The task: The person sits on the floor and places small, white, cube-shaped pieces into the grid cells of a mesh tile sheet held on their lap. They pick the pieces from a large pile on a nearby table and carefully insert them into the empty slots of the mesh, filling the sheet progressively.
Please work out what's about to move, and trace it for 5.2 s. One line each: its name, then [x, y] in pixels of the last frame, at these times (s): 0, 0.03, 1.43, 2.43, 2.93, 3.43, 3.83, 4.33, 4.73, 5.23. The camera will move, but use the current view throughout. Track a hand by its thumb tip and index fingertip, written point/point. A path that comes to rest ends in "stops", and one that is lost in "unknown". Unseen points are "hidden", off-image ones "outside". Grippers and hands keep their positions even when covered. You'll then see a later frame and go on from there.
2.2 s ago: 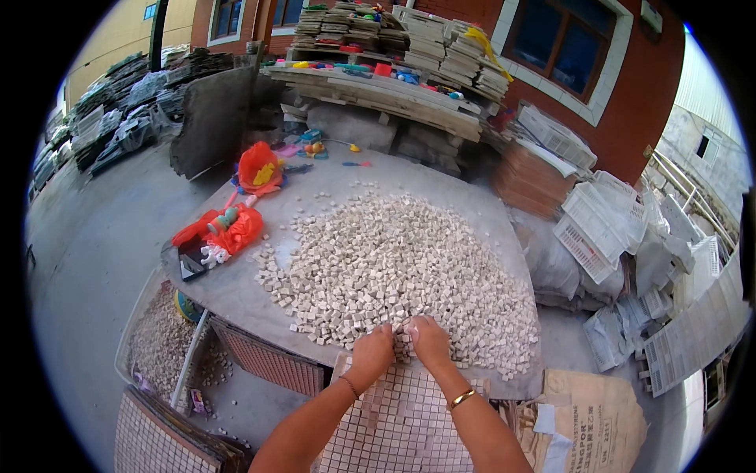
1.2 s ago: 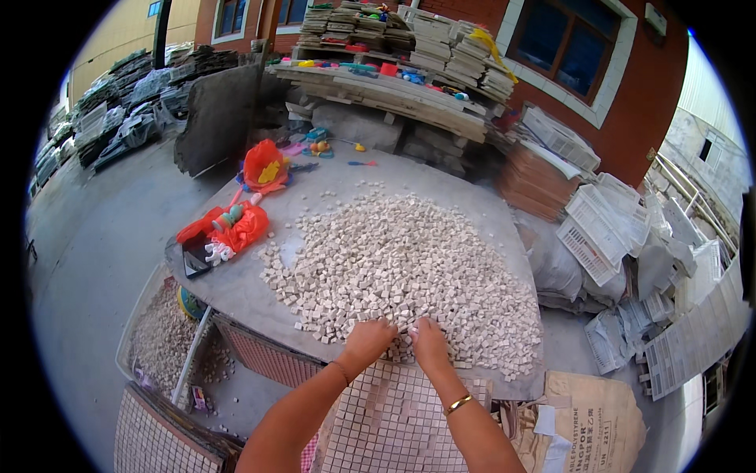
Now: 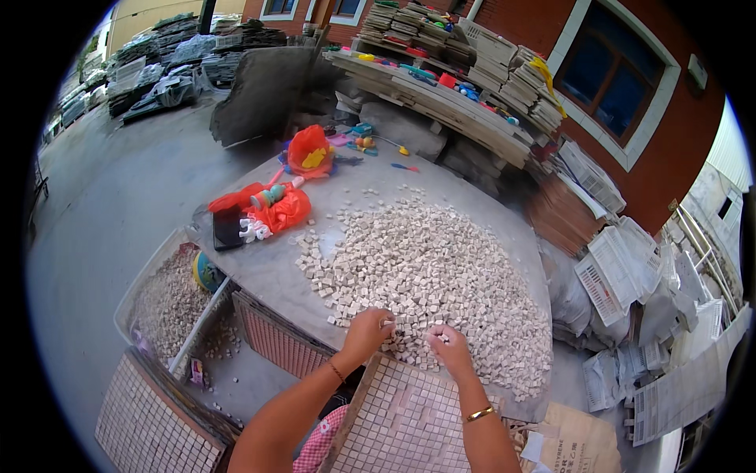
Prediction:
handful of small white cube tiles: [442, 337] [445, 337] hidden [442, 471] [453, 471] [460, 472] [463, 471] [461, 471] [455, 463] [433, 443]
few small white cube tiles: [387, 324] [387, 324] [351, 336] [330, 300] [323, 300] [323, 314] [309, 311] [311, 310] [313, 309] [431, 440]
left hand: [392, 329]/[394, 320] [393, 325]/[396, 314] [357, 338]/[359, 336] [336, 305]/[335, 303] [325, 284]/[331, 285] [325, 323]/[324, 310] [314, 295]/[315, 302] [327, 312]/[320, 308] [328, 314]/[323, 317] [441, 445]/[452, 433]
right hand: [431, 338]/[429, 336] [435, 338]/[432, 335] [405, 315]/[404, 312] [449, 455]/[441, 465] [465, 452]/[454, 462] [470, 456]/[464, 469] [473, 453]/[467, 466] [473, 458]/[462, 465] [476, 449]/[461, 448] [443, 423]/[424, 419]

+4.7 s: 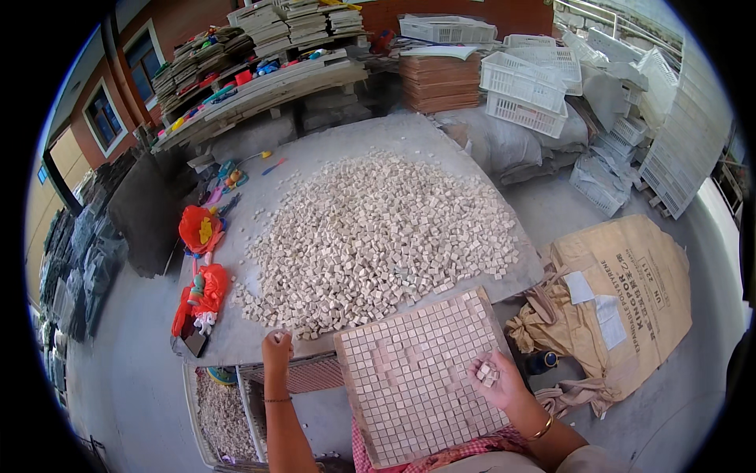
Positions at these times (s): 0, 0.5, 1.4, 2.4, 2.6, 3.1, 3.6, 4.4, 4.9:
handful of small white cube tiles: [487, 374] [443, 374] [435, 340] stops
few small white cube tiles: [280, 338] [438, 373] hidden hidden hidden hidden hidden hidden hidden
left hand: [292, 332]/[292, 337] [446, 374]/[445, 358] [394, 398]/[395, 396] [392, 404]/[389, 396] [395, 450]/[391, 444] [411, 463]/[410, 458] [412, 461]/[410, 456] [421, 458]/[420, 453] [419, 458]/[416, 457]
right hand: [496, 348]/[482, 357] [443, 349]/[424, 357] [461, 328]/[457, 323] [451, 363]/[448, 355] [451, 377]/[449, 370] [425, 457]/[424, 449] [431, 444]/[430, 438] [476, 417]/[472, 415] [475, 420]/[474, 418]

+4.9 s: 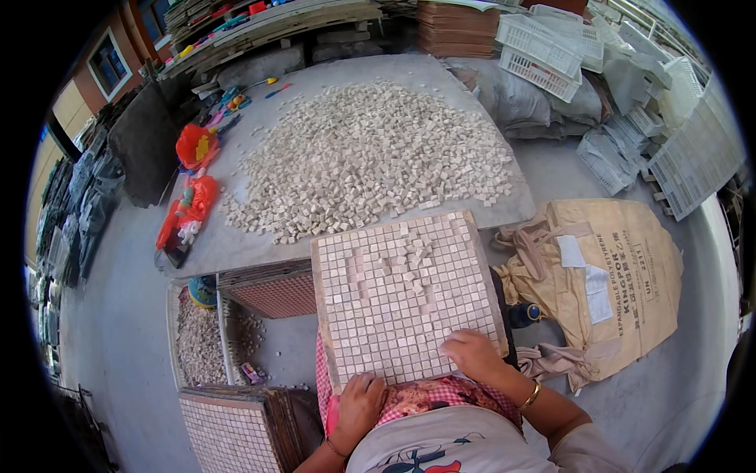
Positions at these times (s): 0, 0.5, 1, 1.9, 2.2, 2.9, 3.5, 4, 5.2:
left hand: [384, 390]/[381, 387] [407, 410]/[411, 402] [402, 384]/[412, 383] [254, 358]/[248, 348] [284, 354]/[281, 344] [405, 294]/[402, 283] [408, 287]/[406, 278] [419, 317]/[418, 305] [414, 329]/[413, 324]
right hand: [448, 354]/[447, 351] [422, 381]/[424, 371] [413, 390]/[414, 382] [424, 379]/[429, 372] [422, 384]/[427, 378] [430, 290]/[434, 282] [434, 306]/[432, 293] [431, 309]/[431, 300] [436, 348]/[437, 343]

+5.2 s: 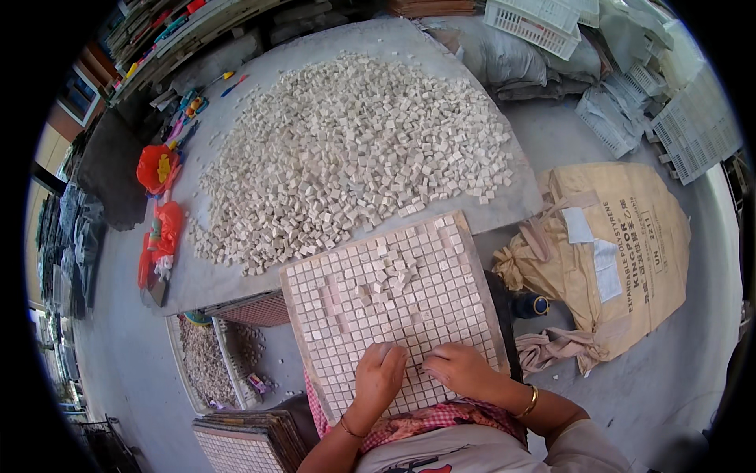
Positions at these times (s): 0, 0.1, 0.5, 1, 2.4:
left hand: [405, 356]/[404, 353] [401, 374]/[398, 372] [408, 378]/[411, 376] [386, 310]/[384, 300] [351, 336]/[344, 328]
right hand: [431, 374]/[432, 369] [429, 375]/[431, 371] [434, 351]/[435, 344] [410, 284]/[414, 274] [397, 316]/[395, 310]

